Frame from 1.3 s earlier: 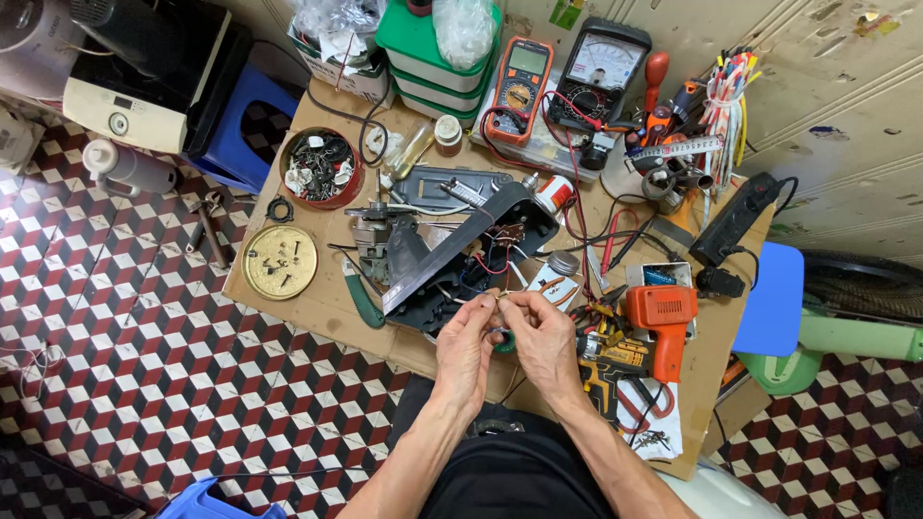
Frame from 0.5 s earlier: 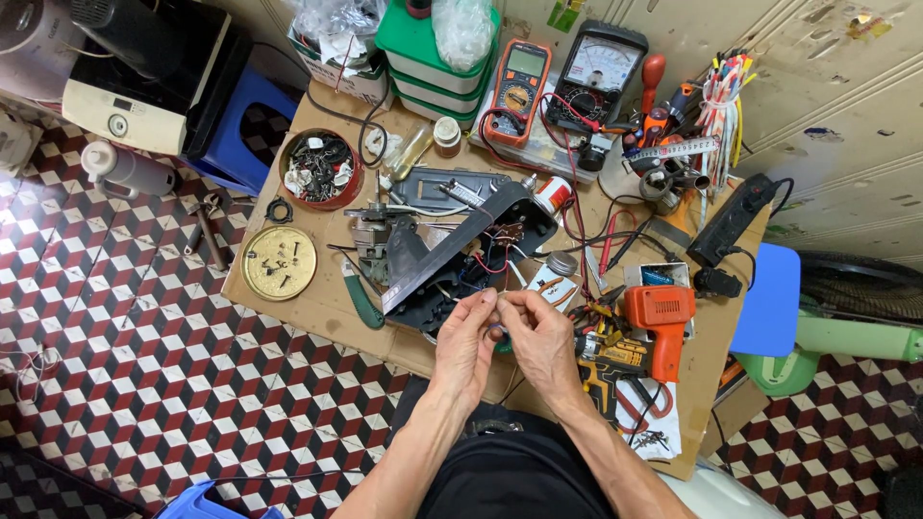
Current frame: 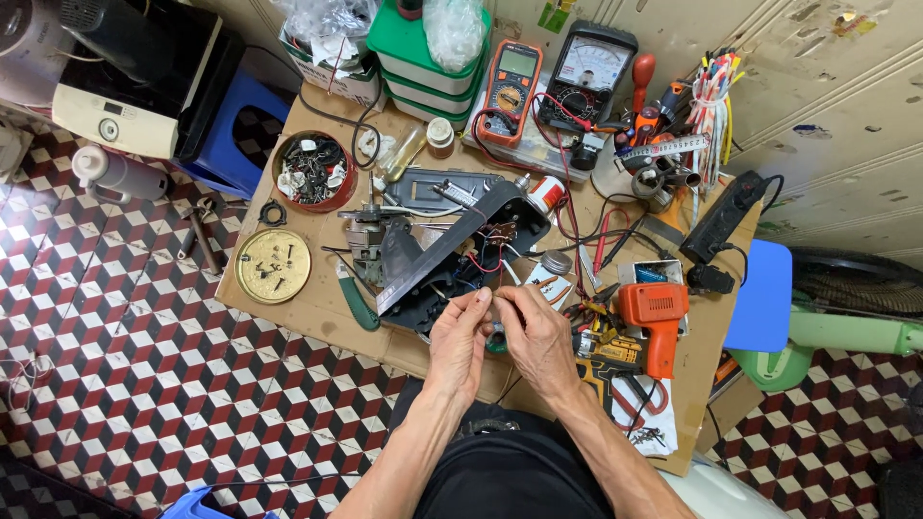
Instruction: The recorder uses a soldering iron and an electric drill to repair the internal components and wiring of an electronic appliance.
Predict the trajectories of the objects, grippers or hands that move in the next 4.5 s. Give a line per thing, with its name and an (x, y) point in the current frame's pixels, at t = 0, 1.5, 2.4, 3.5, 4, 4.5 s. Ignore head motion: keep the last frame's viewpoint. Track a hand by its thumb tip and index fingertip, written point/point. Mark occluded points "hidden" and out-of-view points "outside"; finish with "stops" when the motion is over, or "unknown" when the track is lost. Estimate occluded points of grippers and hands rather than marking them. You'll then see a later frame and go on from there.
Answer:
orange soldering gun: (656, 314) (739, 360) (610, 362) (622, 390) (604, 383) (596, 380)
left hand: (481, 295)/(481, 297) (460, 278)/(481, 281) (463, 283)/(472, 282) (511, 349)/(515, 347) (517, 353)/(520, 350) (509, 346)/(514, 346)
right hand: (499, 304)/(501, 294) (694, 359)/(678, 339) (573, 374)/(574, 376) (583, 401)/(583, 405) (564, 395)/(565, 399) (556, 394)/(559, 403)

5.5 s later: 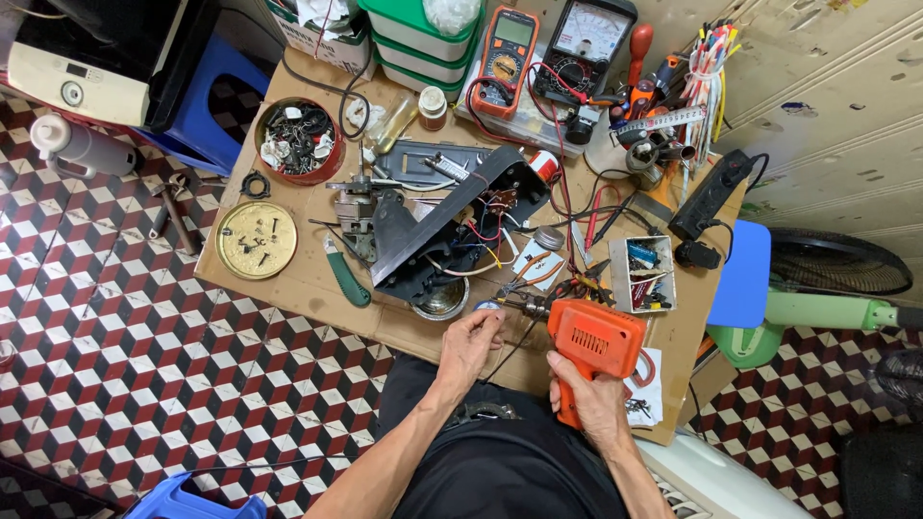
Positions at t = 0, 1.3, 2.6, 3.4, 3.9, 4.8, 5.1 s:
orange soldering gun: (591, 345) (580, 301) (595, 293) (601, 279) (593, 278) stops
left hand: (499, 316)/(504, 316) (485, 316)/(493, 317) (473, 323)/(478, 322) (528, 309)/(520, 283) (524, 322)/(526, 295) (459, 334)/(470, 326) (447, 315)/(466, 316)
right hand: (553, 357)/(555, 365) (546, 316)/(546, 322) (558, 302)/(555, 312) (565, 290)/(563, 302) (559, 292)/(558, 305) stops

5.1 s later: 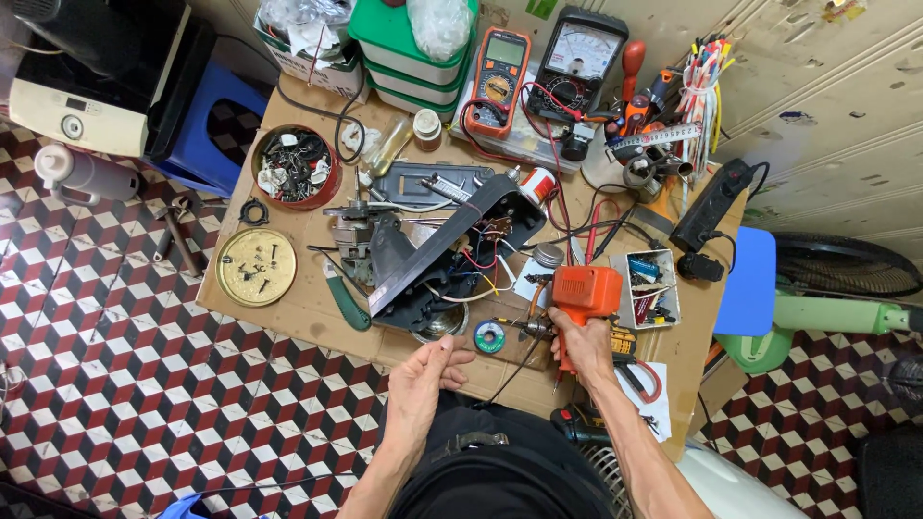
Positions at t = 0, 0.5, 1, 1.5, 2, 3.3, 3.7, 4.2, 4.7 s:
orange soldering gun: (584, 297) (595, 305) (641, 360) (629, 366) (625, 366) (579, 349) stops
left hand: (444, 343)/(464, 343) (457, 310)/(468, 296) (461, 284)/(473, 281) (463, 279)/(472, 280) (462, 276)/(472, 277) (459, 284)/(462, 284) stops
right hand: (551, 311)/(553, 328) (558, 319)/(559, 330) (587, 370)/(590, 363) (574, 375)/(574, 369) (568, 374)/(568, 366) (531, 370)/(533, 369) stops

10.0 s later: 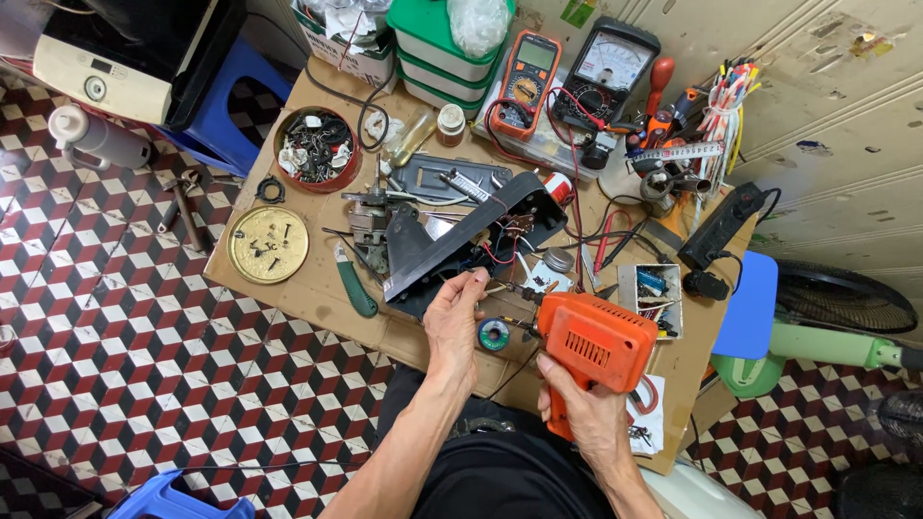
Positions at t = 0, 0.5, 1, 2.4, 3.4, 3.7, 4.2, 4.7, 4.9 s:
orange soldering gun: (593, 346) (594, 346) (592, 343) (668, 324) stops
yellow and white appliance wire: (495, 290) (495, 291) (495, 290) (509, 280) (518, 290) (515, 286) (504, 288) stops
left hand: (481, 275)/(481, 276) (482, 275)/(481, 276) (482, 275)/(481, 277) (479, 277)/(481, 277) (492, 303)/(493, 277) (487, 285)/(491, 269) stops
right hand: (546, 361)/(546, 360) (545, 362)/(547, 361) (544, 359)/(547, 359) (663, 347)/(700, 335) (525, 307)/(526, 291) (529, 293)/(546, 279) (523, 292)/(531, 279) (518, 293)/(525, 283) (509, 297)/(514, 286)

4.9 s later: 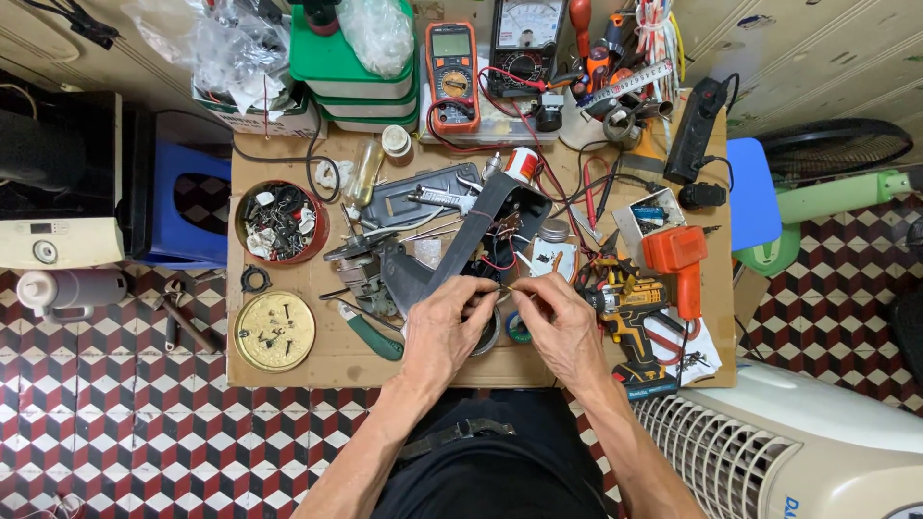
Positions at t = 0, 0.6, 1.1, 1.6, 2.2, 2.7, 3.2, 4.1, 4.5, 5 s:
orange soldering gun: (678, 258) (678, 258) (678, 258) (678, 258) (678, 258) (678, 258) (678, 258) (670, 253) (744, 264) (679, 232)
yellow and white appliance wire: (505, 293) (505, 294) (503, 293) (502, 296) (502, 296) (499, 296) (496, 294) (524, 282) (506, 270) (510, 274)
left hand: (492, 300)/(490, 285) (492, 299)/(491, 287) (492, 300)/(491, 287) (493, 302)/(491, 289) (492, 302)/(493, 290) (490, 300)/(488, 292) (491, 301)/(485, 291) (503, 287)/(496, 285) (485, 272)/(479, 267) (489, 277)/(483, 274)
right hand: (519, 298)/(519, 285) (517, 296)/(517, 287) (516, 298)/(515, 289) (512, 298)/(513, 291) (510, 299)/(512, 295) (507, 299)/(509, 294) (506, 299)/(504, 292) (671, 281)/(694, 257) (701, 273)/(700, 275) (649, 251)/(649, 273)

